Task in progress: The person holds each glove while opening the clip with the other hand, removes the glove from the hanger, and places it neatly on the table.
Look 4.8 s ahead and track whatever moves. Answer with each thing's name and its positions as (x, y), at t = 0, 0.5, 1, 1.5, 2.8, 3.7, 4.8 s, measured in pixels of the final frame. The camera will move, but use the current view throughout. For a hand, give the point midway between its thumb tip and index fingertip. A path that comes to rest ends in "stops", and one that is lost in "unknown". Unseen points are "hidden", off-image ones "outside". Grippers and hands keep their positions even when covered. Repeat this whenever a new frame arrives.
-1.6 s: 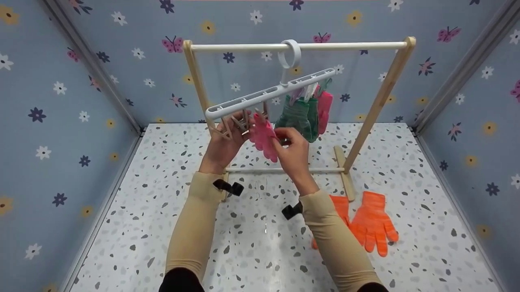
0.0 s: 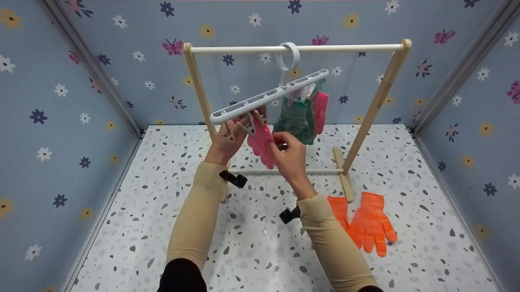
pink glove: (261, 143) (262, 145) (265, 146) (266, 147) (272, 159) (280, 173) (292, 188)
left hand: (246, 110) (256, 106) stops
right hand: (264, 136) (262, 136) (263, 137) (263, 137) (271, 148) (278, 160) (293, 168)

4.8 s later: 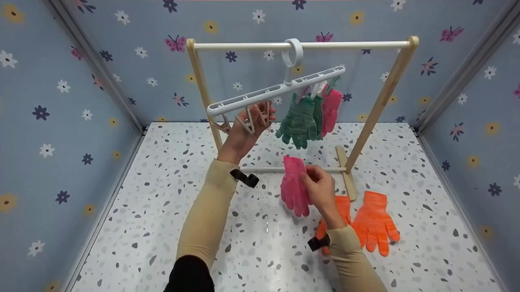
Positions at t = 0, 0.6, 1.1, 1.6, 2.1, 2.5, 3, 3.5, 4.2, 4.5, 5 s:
pink glove: (294, 187) (299, 198) (299, 213) (300, 217) (301, 220) stops
left hand: (258, 103) (259, 104) (259, 104) (259, 104) (259, 104) (258, 104) (260, 105) (260, 106) (257, 108) (256, 110) (250, 113)
right hand: (295, 167) (300, 176) (300, 191) (303, 193) (306, 193) (305, 195) (311, 194) (314, 186) (314, 160) (316, 148) (312, 124)

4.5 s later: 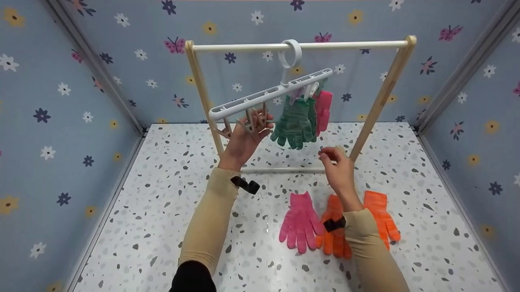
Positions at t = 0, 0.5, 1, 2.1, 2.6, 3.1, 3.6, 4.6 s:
left hand: (255, 111) (249, 114) (253, 115) (269, 115) (276, 113) (277, 114) (280, 116) (284, 118)
right hand: (315, 148) (312, 124) (307, 106) (299, 96) (296, 96) (292, 98) (293, 96) (296, 96)

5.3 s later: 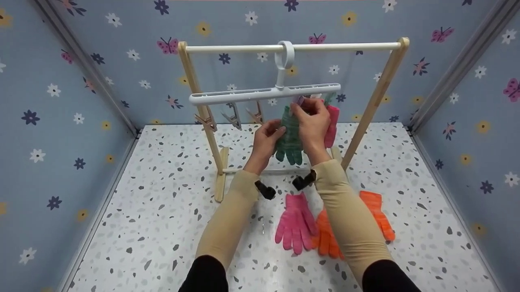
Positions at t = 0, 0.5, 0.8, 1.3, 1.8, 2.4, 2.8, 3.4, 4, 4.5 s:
green glove: (289, 136) (288, 137) (287, 139) (288, 142) (285, 144) (274, 152) (270, 161) (262, 188) (271, 210) (269, 218)
left hand: (279, 120) (279, 120) (277, 122) (277, 127) (273, 133) (264, 141) (258, 150) (252, 174) (261, 192) (260, 198)

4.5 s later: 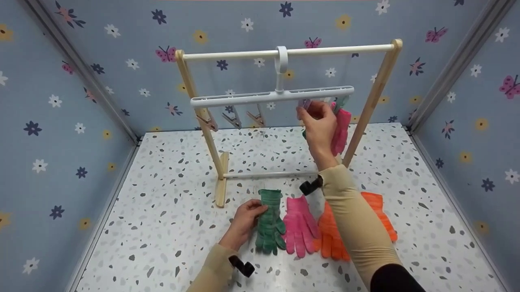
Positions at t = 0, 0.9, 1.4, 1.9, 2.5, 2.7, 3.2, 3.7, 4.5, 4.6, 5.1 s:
green glove: (305, 135) (305, 135) (305, 135) (305, 135) (305, 135) (305, 135) (305, 135) (305, 135) (305, 135) (305, 135) (300, 125)
left hand: (261, 202) (262, 205) (262, 206) (257, 205) (252, 206) (250, 207) (246, 201) (255, 180) (276, 128) (279, 122) (288, 111)
right hand: (298, 102) (304, 98) (306, 95) (305, 95) (305, 98) (306, 99) (312, 100) (316, 100) (310, 97) (309, 96) (307, 92)

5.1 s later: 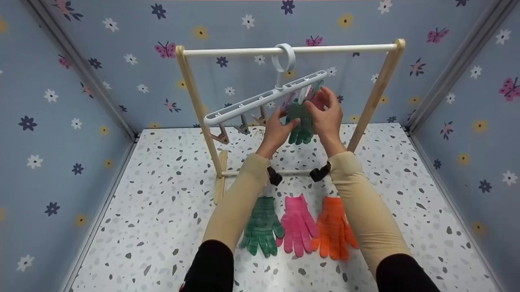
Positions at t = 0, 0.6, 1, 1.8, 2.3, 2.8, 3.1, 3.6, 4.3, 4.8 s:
green glove: (300, 124) (305, 130) (306, 134) (309, 142) (308, 145) (308, 148) (308, 149) (301, 152) (285, 164) (268, 179)
left hand: (288, 109) (291, 111) (293, 112) (299, 119) (298, 122) (298, 125) (296, 126) (289, 130) (273, 143) (254, 158)
right hand: (308, 91) (307, 89) (309, 93) (314, 102) (313, 104) (312, 104) (313, 104) (316, 104) stops

